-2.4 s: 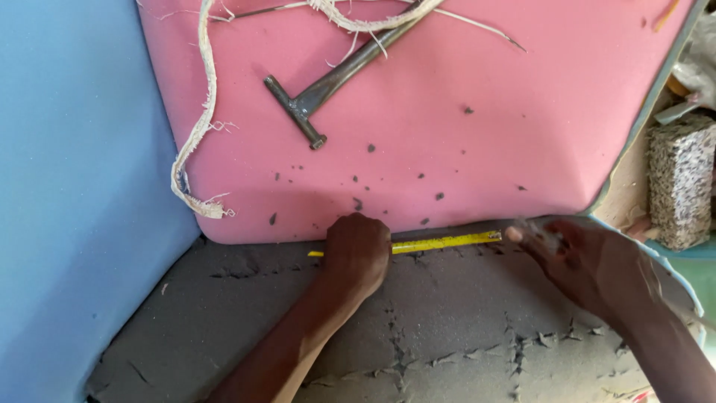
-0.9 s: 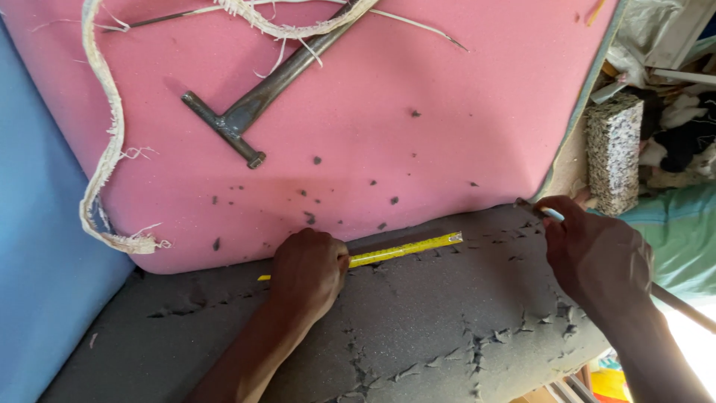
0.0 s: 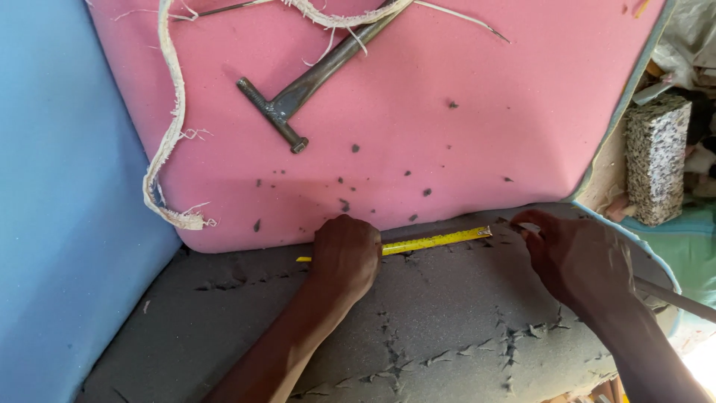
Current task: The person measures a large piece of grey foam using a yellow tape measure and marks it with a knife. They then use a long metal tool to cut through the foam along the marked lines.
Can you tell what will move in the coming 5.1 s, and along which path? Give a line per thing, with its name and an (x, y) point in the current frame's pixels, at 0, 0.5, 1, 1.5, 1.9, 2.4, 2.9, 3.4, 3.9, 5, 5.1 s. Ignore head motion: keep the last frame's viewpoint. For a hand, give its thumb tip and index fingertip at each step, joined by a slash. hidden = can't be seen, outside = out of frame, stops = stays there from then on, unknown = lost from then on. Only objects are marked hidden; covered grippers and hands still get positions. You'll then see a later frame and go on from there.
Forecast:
yellow tape measure: (408, 245) (415, 244) (414, 243) (416, 236) (492, 222) (497, 226) (491, 226) (492, 227) (498, 225) stops
thin hacksaw-blade knife: (643, 287) (642, 256) (642, 247) outside (621, 263) (620, 261) (621, 259) (646, 235) outside (715, 233) outside
left hand: (369, 244)/(367, 255) (389, 243)/(377, 260) (382, 242)/(381, 256) (373, 241)/(383, 255) (442, 218)/(445, 222) (448, 225)/(446, 228) (445, 220)/(447, 230) (445, 222)/(448, 233) (454, 227)/(449, 227) (457, 217)/(459, 226) (458, 215)/(460, 223)
right hand: (524, 234)/(518, 225) (515, 227)/(506, 227) (516, 225)/(504, 218) (599, 259)/(582, 252) (627, 276)/(623, 279) (627, 279)/(620, 280) (626, 280)/(622, 280) (637, 241)/(635, 225) (588, 218)/(574, 214) (581, 210)/(572, 207) (585, 220)/(573, 217)

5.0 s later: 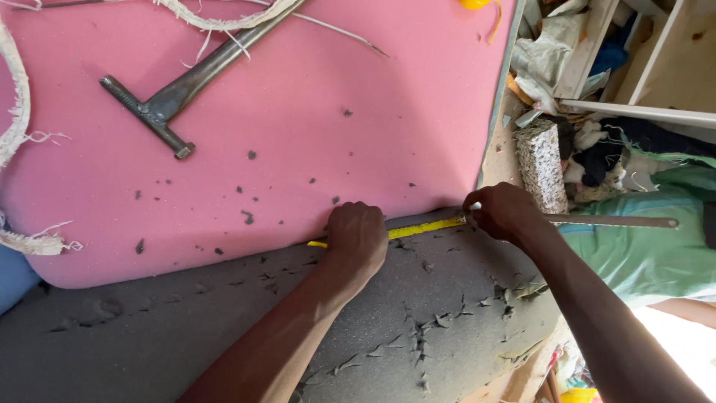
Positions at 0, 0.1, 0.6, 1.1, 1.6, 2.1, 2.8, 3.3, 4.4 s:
yellow tape measure: (407, 231) (409, 229) (371, 206) (282, 235) (266, 259) (250, 267) (245, 210) (193, 199) (188, 272)
thin hacksaw-blade knife: (573, 219) (590, 223) (472, 226) (350, 291) (403, 247) (386, 242) (304, 220) (200, 224) (399, 260)
left hand: (369, 227)/(372, 237) (369, 226)/(374, 234) (327, 224)/(335, 223) (292, 277)/(305, 272) (159, 279)/(157, 276) (193, 264)/(196, 266) (113, 213)/(93, 206) (125, 270)/(141, 269) (118, 281)/(133, 286)
right hand: (475, 212)/(469, 211) (479, 220)/(471, 220) (481, 236)/(478, 236) (294, 275)/(304, 261) (303, 251)/(311, 253) (294, 250)/(300, 248) (264, 229)/(278, 248) (192, 247)/(186, 254) (297, 244)/(302, 232)

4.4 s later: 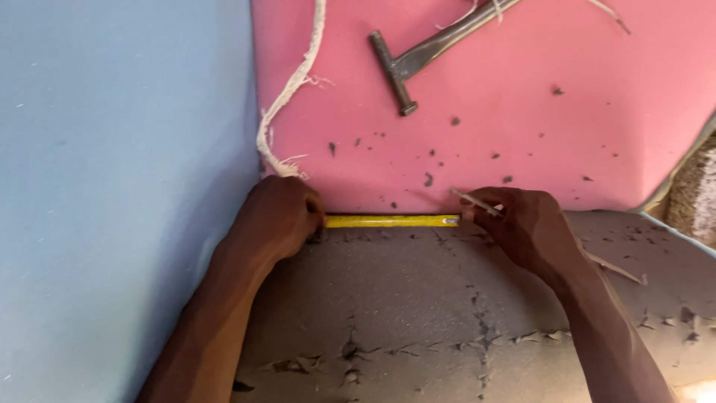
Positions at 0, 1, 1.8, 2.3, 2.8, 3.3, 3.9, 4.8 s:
yellow tape measure: (369, 222) (369, 221) (365, 218) (381, 211) (373, 214) (396, 227) (403, 230) (396, 237)
thin hacksaw-blade knife: (591, 259) (606, 287) (600, 273) (613, 272) (600, 295) outside (680, 310) (684, 307)
left hand: (318, 217)/(323, 224) (323, 222)/(324, 226) (311, 215)/(319, 223) (316, 210)/(316, 214) (335, 218)/(330, 226) (360, 227)/(357, 228) (368, 228)/(365, 229) (355, 237)/(357, 235)
right hand: (471, 218)/(473, 207) (603, 264)/(598, 301) (598, 252)/(598, 284) (605, 271)/(600, 265) (606, 272)/(595, 302) (696, 284)/(707, 326) (672, 284)/(667, 311) (674, 278)/(673, 318)

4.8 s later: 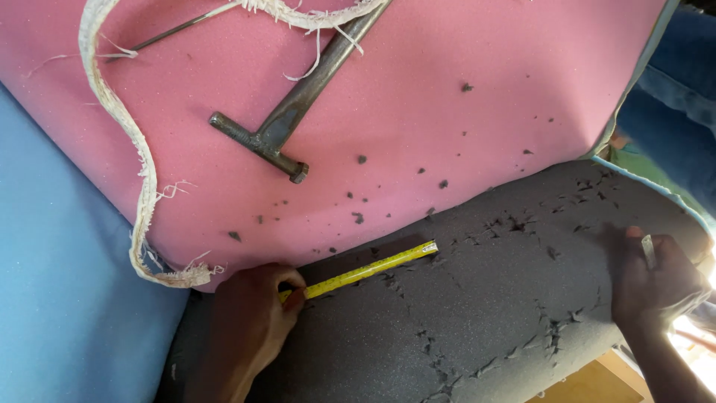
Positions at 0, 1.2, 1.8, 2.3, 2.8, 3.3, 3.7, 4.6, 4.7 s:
yellow tape measure: (347, 278) (294, 290) (294, 292) (293, 298) (287, 302) (283, 300) (275, 272) stops
thin hacksaw-blade knife: (649, 252) hidden hidden (512, 229) (468, 375) (464, 387) (441, 343) (464, 341) (441, 327)
left hand: (303, 294)/(305, 291) (244, 310)/(249, 310) (239, 311)/(250, 310) (242, 311)/(252, 311) (247, 300)/(255, 301) (247, 296)/(253, 297) (248, 293)/(254, 296) stops

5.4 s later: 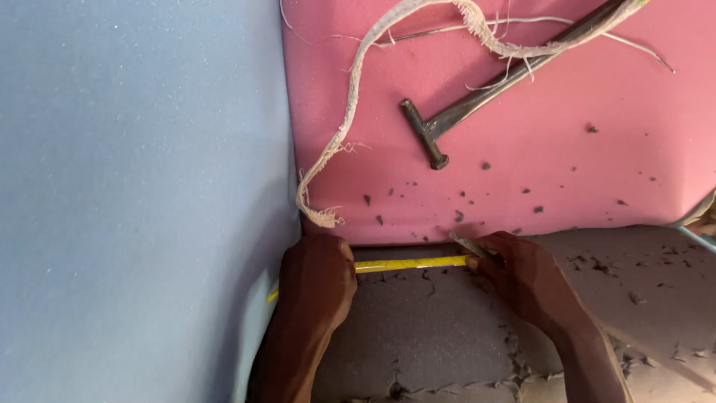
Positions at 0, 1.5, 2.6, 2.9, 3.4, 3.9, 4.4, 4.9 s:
yellow tape measure: (383, 265) (348, 274) (353, 274) (353, 276) (349, 271) (362, 248) (373, 207) (379, 208)
thin hacksaw-blade knife: (610, 331) (507, 275) (576, 338) (383, 397) (393, 379) (415, 349) (421, 340) (416, 324)
left hand: (349, 258)/(347, 262) (306, 251)/(300, 266) (304, 252)/(304, 269) (310, 270)/(312, 268) (309, 267)/(315, 271) (320, 241)/(314, 236) (334, 232)/(347, 236) (333, 237)/(344, 240)
right hand: (470, 260)/(468, 259) (414, 261)/(421, 257) (451, 251)/(451, 258) (362, 324)/(347, 319) (342, 311)/(341, 340) (340, 304)/(351, 299) (346, 309)/(355, 320) (352, 296)/(360, 310)

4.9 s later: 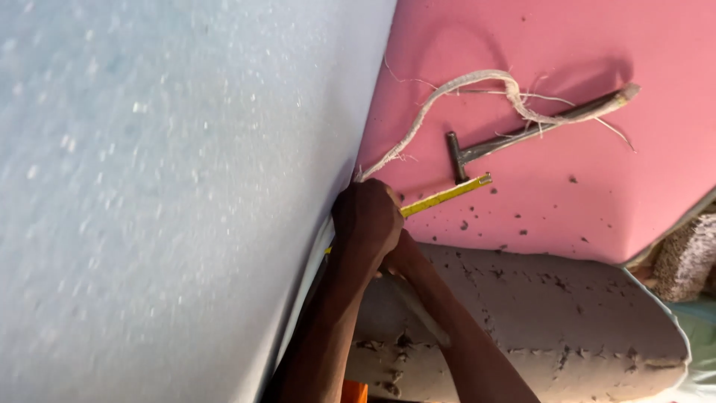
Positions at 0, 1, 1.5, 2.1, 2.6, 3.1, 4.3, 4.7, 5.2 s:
yellow tape measure: (423, 204) outside outside (447, 249) (420, 302) (347, 266) (392, 188) stops
thin hacksaw-blade knife: (414, 305) outside outside (491, 217) stops
T-shaped metal hammer: (535, 129) (535, 129) (535, 129) (535, 129) (576, 233) outside outside outside outside
left hand: (384, 218)/(391, 222) outside outside (474, 292)/(490, 276) (433, 331)/(460, 304) (365, 320)/(373, 300) (326, 348)/(330, 343) (321, 334)/(330, 338) (325, 320)/(327, 327)
right hand: (375, 270)/(378, 282) outside outside (477, 215)/(477, 199) (496, 267)/(511, 257) outside outside outside outside

